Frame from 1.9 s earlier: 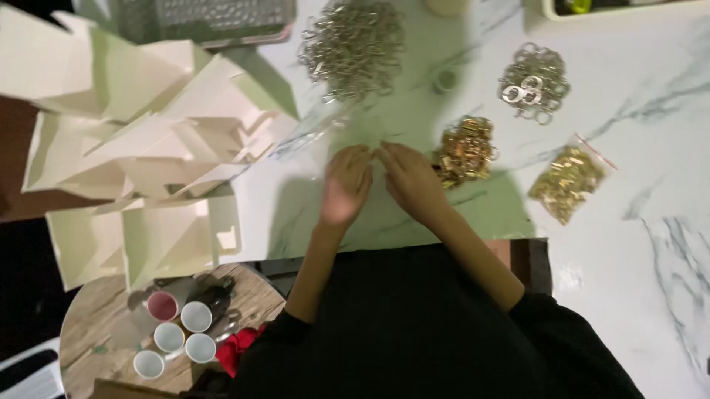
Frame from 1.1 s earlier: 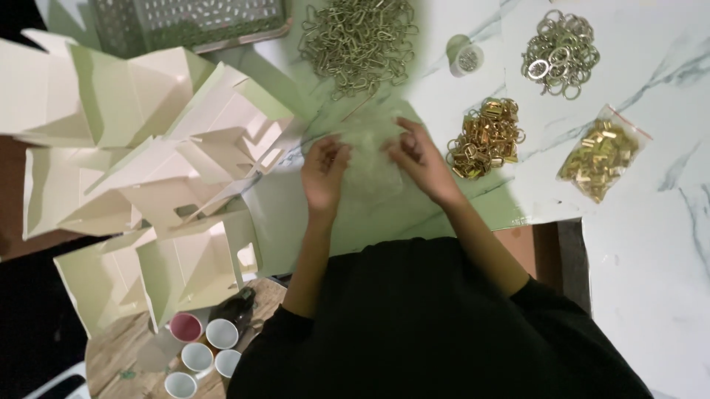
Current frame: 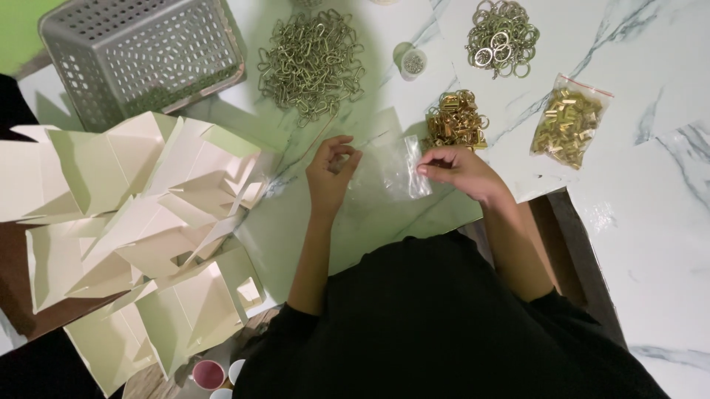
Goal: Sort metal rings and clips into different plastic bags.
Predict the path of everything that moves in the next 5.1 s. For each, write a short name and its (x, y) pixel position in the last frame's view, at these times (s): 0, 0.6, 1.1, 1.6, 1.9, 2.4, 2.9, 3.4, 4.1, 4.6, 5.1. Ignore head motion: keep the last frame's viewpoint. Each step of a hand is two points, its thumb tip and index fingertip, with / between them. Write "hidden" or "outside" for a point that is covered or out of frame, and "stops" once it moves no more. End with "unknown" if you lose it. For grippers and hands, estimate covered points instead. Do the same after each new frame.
small clear zip bag: (394, 167) (399, 176) (417, 163) (433, 158) (436, 161) (314, 170) (292, 184) (298, 183) (317, 167) (317, 167) (309, 170)
large clear zip bag with red strip: (349, 150) (349, 150) (349, 150) (349, 150) (349, 150) (349, 150) (350, 153) (371, 140) (375, 145) stops
left hand: (358, 155)/(350, 140) (408, 162)/(396, 157) (408, 162)/(405, 132) (447, 194)/(430, 114) (450, 189)/(428, 118) (295, 148)/(286, 121) (261, 165)/(289, 139) (262, 155)/(310, 128) (279, 137)/(332, 108) (278, 138)/(330, 109) (270, 141)/(321, 111)
right hand: (422, 173)/(418, 170) (405, 179)/(415, 177) (435, 156)/(444, 159) (444, 158)/(455, 160) (455, 150)/(450, 139) (362, 166)/(363, 121) (357, 145)/(364, 135) (406, 132)/(410, 129) (414, 136)/(417, 132) stops

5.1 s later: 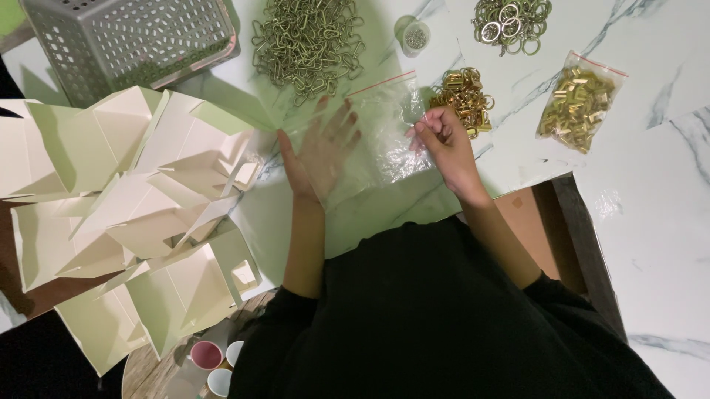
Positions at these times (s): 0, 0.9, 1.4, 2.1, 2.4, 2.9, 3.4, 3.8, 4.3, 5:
small clear zip bag: (315, 158) (360, 152) (445, 165) (570, 71) (591, 8) outside outside outside outside outside
large clear zip bag with red strip: (377, 135) (378, 149) stops
small bunch of silver rings: hidden hidden hidden hidden hidden (569, 13) outside hidden hidden hidden
left hand: (275, 128)/(327, 97) (368, 172)/(361, 113) (458, 193)/(452, 130) (570, 109)/(574, 25) (599, 34)/outside (575, 15)/outside (572, 17)/outside (570, 6)/outside (566, 11)/outside (567, 23)/outside
right hand: (420, 127)/(423, 122) (406, 154)/(407, 126) (466, 168)/(468, 155) (597, 74)/(603, 56) (573, 23)/outside (565, 16)/(568, 4) outside (580, 5)/outside (550, 20)/(555, 7) outside

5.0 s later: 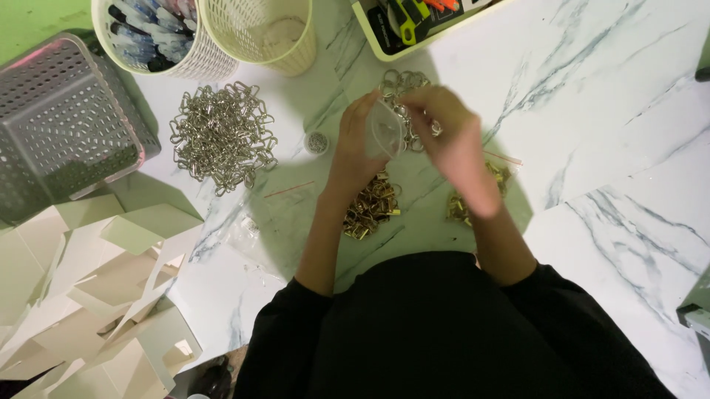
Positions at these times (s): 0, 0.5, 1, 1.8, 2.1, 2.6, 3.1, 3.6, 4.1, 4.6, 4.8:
small clear zip bag: (384, 130) (383, 131) (384, 129) (380, 132) (380, 132) (380, 133) (376, 133) (372, 134) (369, 133) stops
small bunch of silver rings: hidden (414, 131) (422, 112) hidden hidden hidden hidden hidden hidden hidden hidden
small bunch of silver rings: hidden hidden hidden hidden hidden (409, 133) (418, 129) (400, 118) hidden hidden hidden
left hand: (397, 146)/(374, 91) (396, 148)/(373, 93) (397, 148)/(373, 91) (394, 146)/(370, 92) (394, 148)/(371, 93) (395, 147)/(370, 95) (394, 148)/(366, 96) (389, 145)/(361, 95) (387, 141)/(357, 93) (381, 144)/(356, 94) (381, 145)/(355, 95)
right hand: (411, 108)/(405, 99) (418, 139)/(415, 127) (417, 113)/(420, 103) (400, 152)/(395, 115) (405, 143)/(409, 122) (406, 137)/(407, 131) (412, 123)/(412, 119) (399, 121)/(393, 107) (387, 133)/(376, 118) (404, 115)/(401, 110) (405, 112)/(408, 100)

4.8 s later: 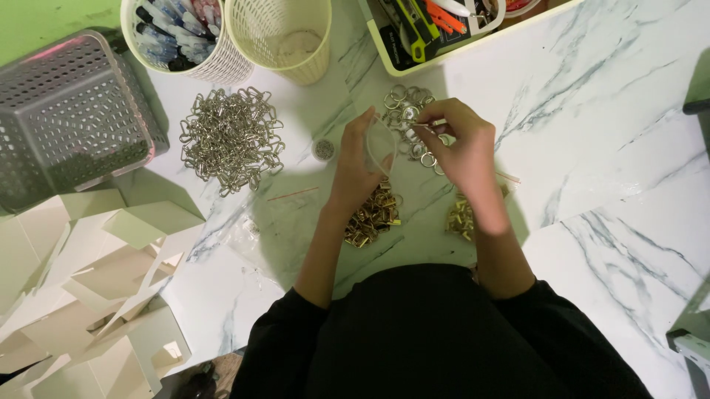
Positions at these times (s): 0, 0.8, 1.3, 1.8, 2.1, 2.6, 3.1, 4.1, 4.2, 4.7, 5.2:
small clear zip bag: (379, 145) (380, 148) (391, 147) (396, 151) (394, 151) (383, 151) stops
small bunch of silver rings: hidden hidden hidden (420, 146) (437, 147) hidden hidden hidden hidden hidden hidden
small bunch of silver rings: hidden hidden hidden hidden hidden hidden hidden (414, 147) (420, 144) (401, 153) hidden
left hand: (392, 158)/(371, 108) (394, 162)/(377, 116) (401, 163)/(385, 113) (404, 164)/(394, 116) (405, 165)/(391, 116) (398, 161)/(383, 113) (400, 160)/(376, 111) (400, 161)/(375, 113) (400, 161)/(376, 113) (397, 161)/(377, 112) (395, 160)/(376, 113)
right hand: (419, 128)/(422, 116) (389, 166)/(388, 145) (424, 157)/(417, 126) (426, 145)/(423, 140) (421, 142)/(420, 133) (395, 152)/(396, 143) (417, 134)/(413, 115) (421, 134)/(413, 129) (424, 133)/(416, 128) (395, 153)/(392, 144) (395, 167)/(383, 156)

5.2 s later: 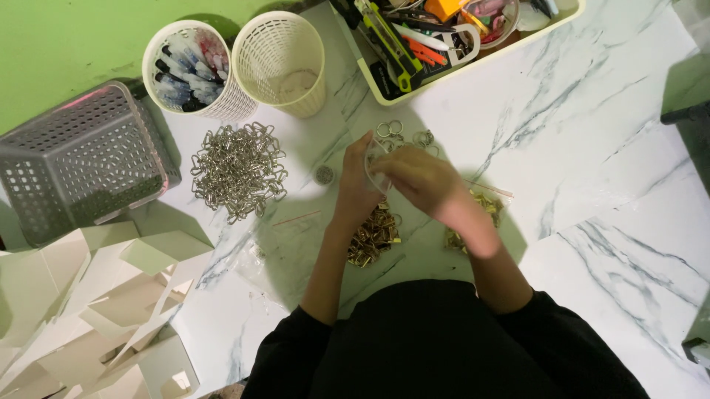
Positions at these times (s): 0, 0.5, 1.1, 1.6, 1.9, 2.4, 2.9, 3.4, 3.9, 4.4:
small bunch of silver rings: hidden (430, 172) (423, 165) (405, 161) hidden hidden hidden hidden hidden hidden
small bunch of silver rings: hidden hidden hidden hidden hidden (418, 134) (421, 138) (422, 148) (400, 154) hidden
right hand: (389, 179)/(376, 168) (437, 188)/(433, 151) (424, 165)/(422, 158) (397, 168)/(396, 156) (386, 170)/(383, 154) (433, 169)/(438, 150) (422, 144)/(430, 137) (421, 154)/(429, 144) (396, 157)/(399, 148) (402, 175)/(396, 140)

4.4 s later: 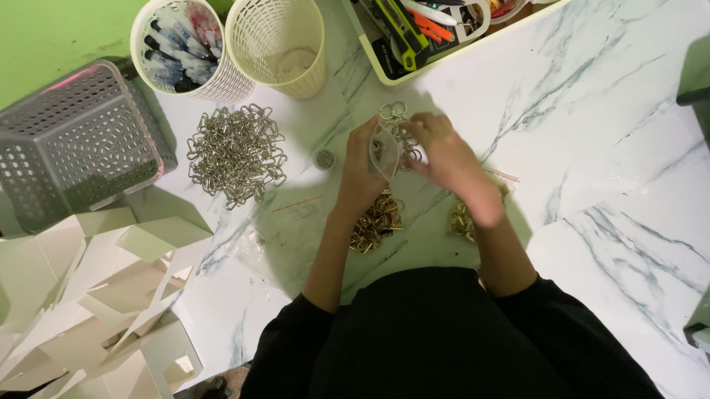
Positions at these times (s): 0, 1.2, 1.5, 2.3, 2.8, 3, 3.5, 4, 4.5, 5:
small bunch of silver rings: hidden (422, 134) (392, 143) hidden hidden hidden hidden hidden hidden hidden
small bunch of silver rings: hidden hidden hidden (418, 153) (420, 152) (405, 136) hidden hidden hidden hidden
silver ring: hidden hidden hidden (400, 130) (400, 130) hidden hidden hidden (408, 142) (382, 140)
right hand: (406, 162)/(401, 124) (417, 137)/(414, 130) (388, 149)/(384, 137) (418, 159)/(425, 146) (417, 150)/(422, 146) (410, 142)/(420, 134) (404, 149)/(402, 131) (399, 154)/(395, 136) (412, 136)/(408, 136) (383, 144)/(381, 132)

